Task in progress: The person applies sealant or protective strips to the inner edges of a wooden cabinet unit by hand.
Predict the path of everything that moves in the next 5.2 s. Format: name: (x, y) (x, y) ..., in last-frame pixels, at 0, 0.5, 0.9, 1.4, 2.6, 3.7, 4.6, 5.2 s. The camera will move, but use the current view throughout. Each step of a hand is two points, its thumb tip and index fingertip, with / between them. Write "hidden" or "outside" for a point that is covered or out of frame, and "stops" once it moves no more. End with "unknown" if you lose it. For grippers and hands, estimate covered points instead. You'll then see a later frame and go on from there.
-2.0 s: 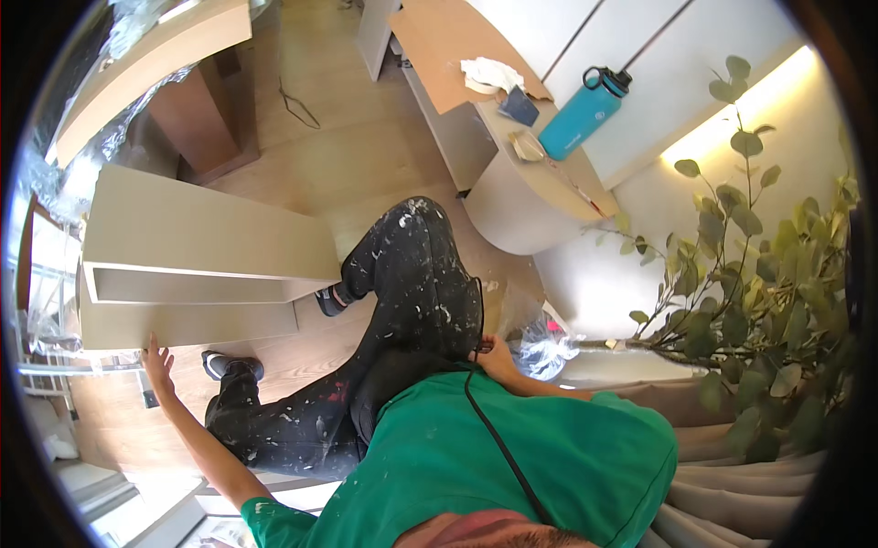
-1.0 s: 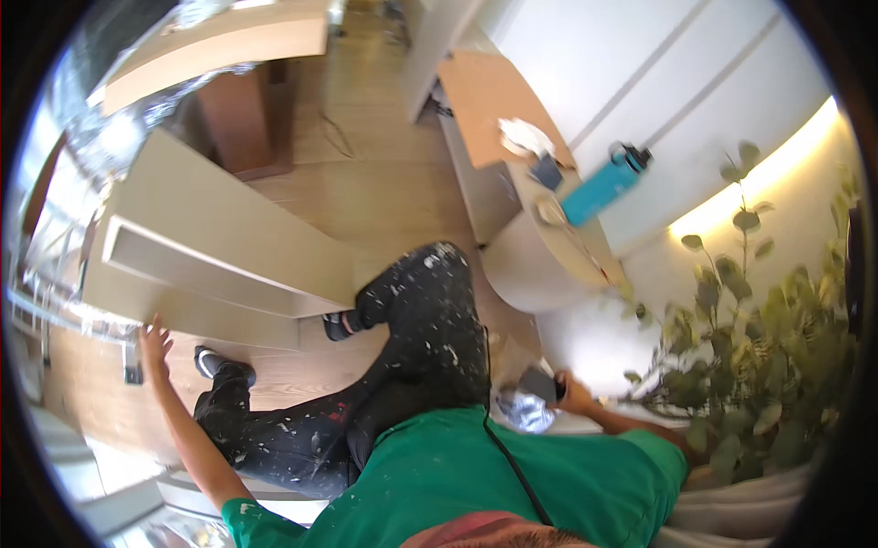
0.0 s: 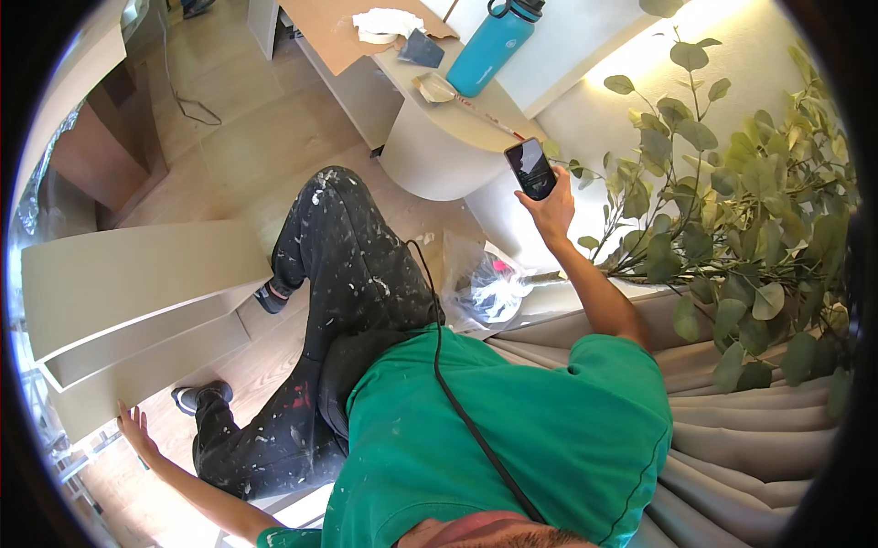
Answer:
black smartphone: (531, 169) (533, 169) (534, 164) (532, 154) (505, 84) hidden hidden (518, 103)
beige wooden drawer: (140, 308) (140, 308) (140, 308) (140, 308) (140, 308) (114, 281) (116, 274) (123, 233)
left hand: (116, 400)/(119, 402) (117, 400)/(119, 402) (117, 401)/(118, 403) (117, 402)/(119, 403) (125, 406)/(124, 411) (75, 434)/(79, 419) (60, 415)/(58, 406) (95, 373)/(74, 363)
right hand: (519, 193)/(553, 170) (520, 193)/(555, 169) (520, 188)/(556, 164) (518, 177)/(554, 156) (515, 94)/(526, 72) (350, 224)/(345, 198) (143, 242)/(120, 197) (146, 228)/(119, 179)

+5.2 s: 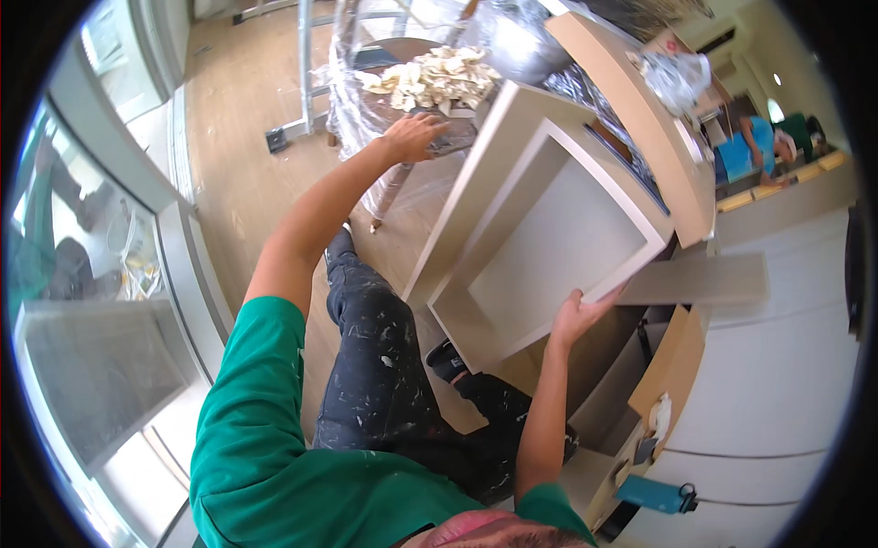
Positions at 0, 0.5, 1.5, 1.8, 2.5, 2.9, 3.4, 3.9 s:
beige wooden drawer: (546, 236) (508, 221) (474, 225) (485, 227) stops
folded gray sandpaper: (453, 136) (435, 157) (384, 224) (440, 279) (453, 333) (452, 342) (449, 339) (430, 319)
left hand: (431, 151)/(448, 125) (409, 131)/(414, 125) (380, 208)/(382, 203) (433, 255)/(436, 256) (405, 253)/(438, 221) (408, 323)/(428, 305) (398, 278)/(430, 261) (399, 167)/(374, 123)
right hand: (579, 294)/(624, 280) (556, 266)/(606, 255) (508, 229)/(564, 216) (481, 292)/(529, 277) (458, 336)/(460, 333) (460, 345)/(460, 343) (455, 342)/(454, 339) (431, 319)/(431, 313)

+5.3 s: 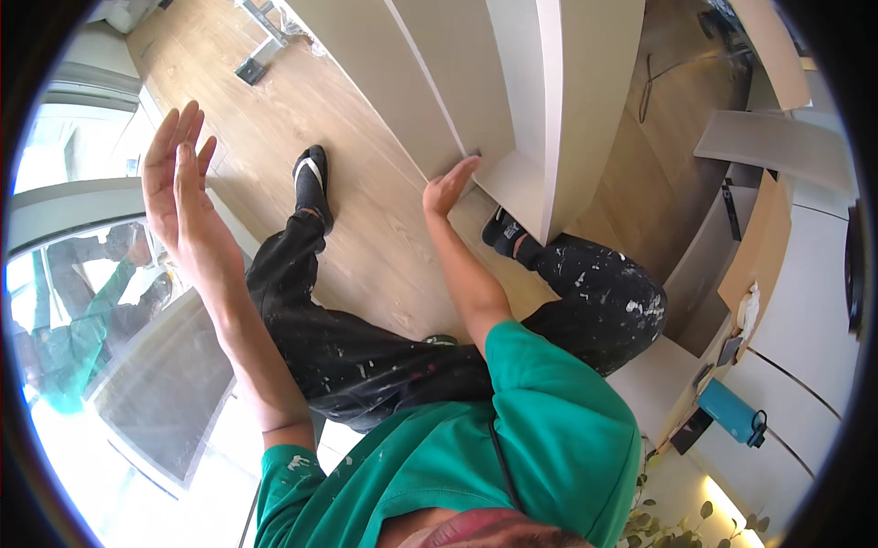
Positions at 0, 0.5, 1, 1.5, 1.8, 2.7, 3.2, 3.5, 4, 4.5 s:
folded gray sandpaper: (471, 159) (411, 61) (327, 39) (363, 98) (394, 134) (445, 197) (404, 145) (298, 19) (369, 89) (442, 189)
left hand: (174, 150)/(172, 114) (184, 141)/(183, 114) (162, 155)/(161, 129) (145, 169)/(142, 146) (142, 175)/(139, 150) (112, 208)/(113, 175) (114, 211)/(114, 176) (114, 204)/(113, 177) (109, 216)/(108, 186) (109, 209)/(114, 170)
right hand: (445, 173)/(472, 160) (381, 113)/(419, 65) (303, 82)/(324, 37) (335, 125)/(358, 84) (259, 26)/outside (423, 211)/(449, 198) (374, 170)/(406, 143) (279, 65)/(295, 15) (348, 126)/(370, 87) (411, 201)/(440, 185)

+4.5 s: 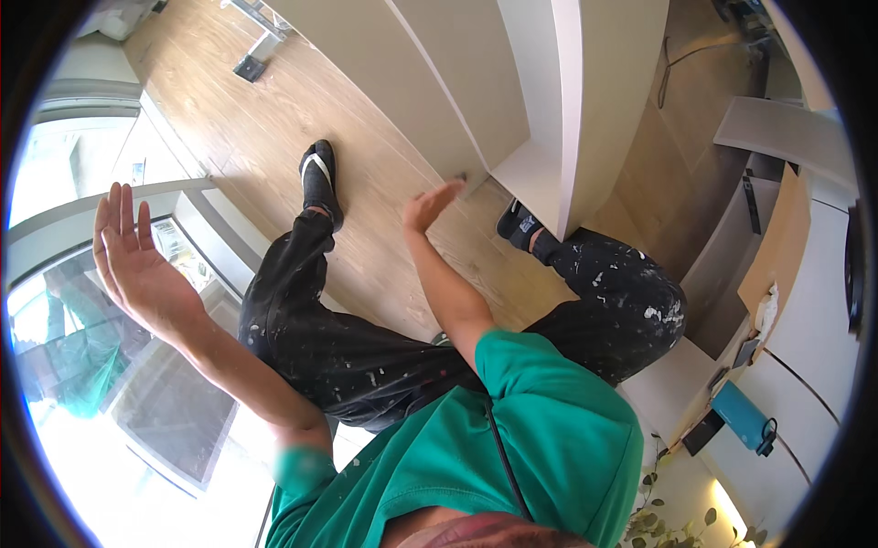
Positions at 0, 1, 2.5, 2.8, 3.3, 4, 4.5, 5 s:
folded gray sandpaper: (457, 181) (461, 195) (463, 224) (462, 211) (470, 213) (476, 223) (474, 207) (408, 155)
left hand: (102, 241)/(104, 199) (99, 253)/(100, 208) (312, 14)/(315, 34) outside (391, 107)/(386, 121) (452, 196)/(438, 192) (395, 102)/(381, 113) (348, 91)/(342, 71)
right hand: (425, 193)/(455, 177) (433, 202)/(462, 190) (468, 224)/(464, 217) (460, 217)/(457, 209) (467, 220)/(469, 211) (479, 228)/(481, 218) (470, 209)/(470, 200) (420, 158)/(411, 143)

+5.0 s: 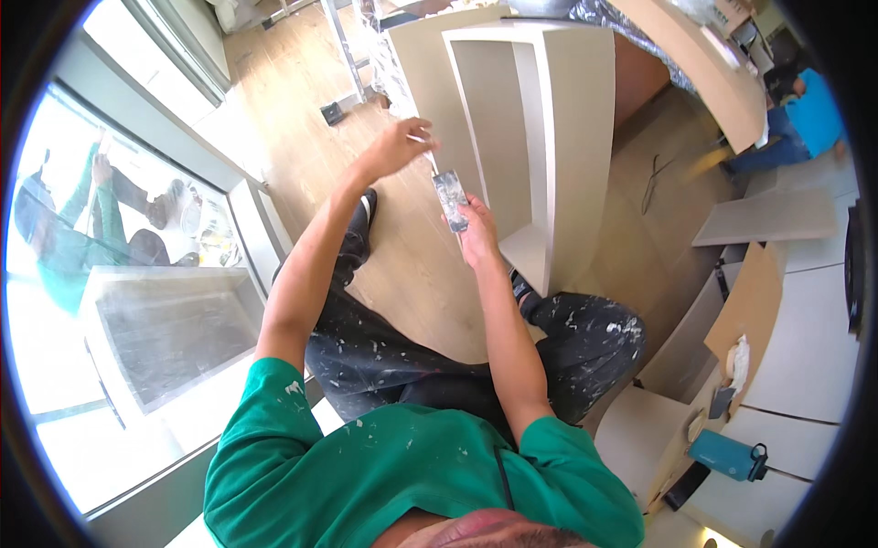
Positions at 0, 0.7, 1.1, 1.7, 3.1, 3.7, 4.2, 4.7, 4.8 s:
folded gray sandpaper: (451, 200) (465, 169) (412, 98) (427, 119) (425, 223) (431, 174) (407, 113) (393, 21) (393, 20)
left hand: (433, 138)/(430, 127) (462, 160)/(481, 159) (385, 120)/(424, 98) (399, 139)/(434, 121) (429, 177)/(435, 201) (347, 128)/(337, 133) stops
right hand: (459, 204)/(455, 193) (497, 173)/(497, 152) (628, 318)/(633, 303) (640, 342)/(643, 333) (450, 244)/(425, 189) (425, 179)/(448, 153) (401, 126)/(420, 93) (384, 63)/(399, 26) (396, 99)/(410, 64)

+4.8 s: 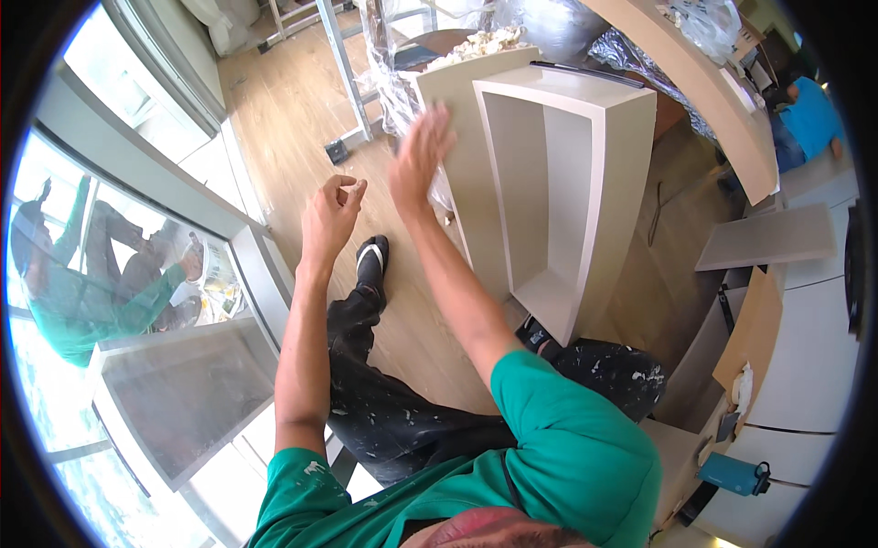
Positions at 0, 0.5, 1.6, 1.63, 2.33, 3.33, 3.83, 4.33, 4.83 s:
folded gray sandpaper: (416, 63) (419, 59) (462, 278) (460, 286) (472, 312) (450, 176) (569, 278) (673, 394) (673, 367)
left hand: (366, 182)/(356, 184) (374, 182)/(363, 183) (356, 188)/(349, 188) (351, 189)/(345, 189) (373, 193)/(365, 191) (379, 196)/(373, 192) (442, 143)/(435, 148) (471, 244)/(466, 257) (447, 161)/(441, 179)
right hand: (417, 151)/(434, 113) (405, 105)/(426, 66) (443, 283)/(476, 267) (444, 292)/(476, 279) (465, 309)/(488, 307) (421, 203)/(444, 171) (498, 329)/(488, 316) (671, 400)/(696, 387) (671, 375)/(693, 348)

